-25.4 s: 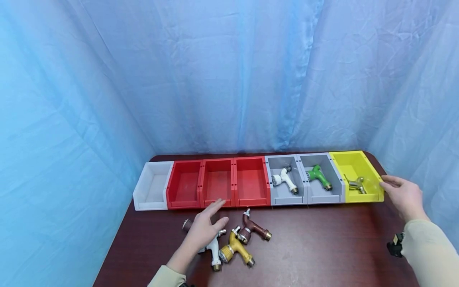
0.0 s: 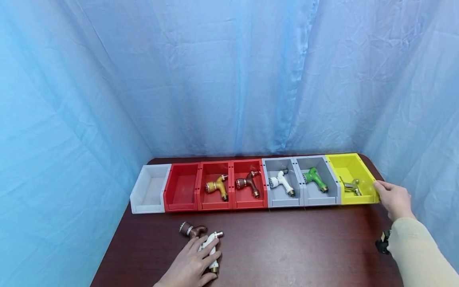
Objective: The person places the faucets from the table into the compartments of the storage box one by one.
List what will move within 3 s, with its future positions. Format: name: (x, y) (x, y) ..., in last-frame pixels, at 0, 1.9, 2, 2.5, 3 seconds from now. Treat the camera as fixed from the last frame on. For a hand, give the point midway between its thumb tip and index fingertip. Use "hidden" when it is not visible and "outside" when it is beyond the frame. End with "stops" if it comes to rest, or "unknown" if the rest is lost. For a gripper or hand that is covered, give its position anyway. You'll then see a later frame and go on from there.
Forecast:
white faucet: (210, 246) (204, 227) (204, 226) (201, 222) (197, 214)
left hand: (221, 263) (215, 245) (215, 244) (212, 240) (208, 232)

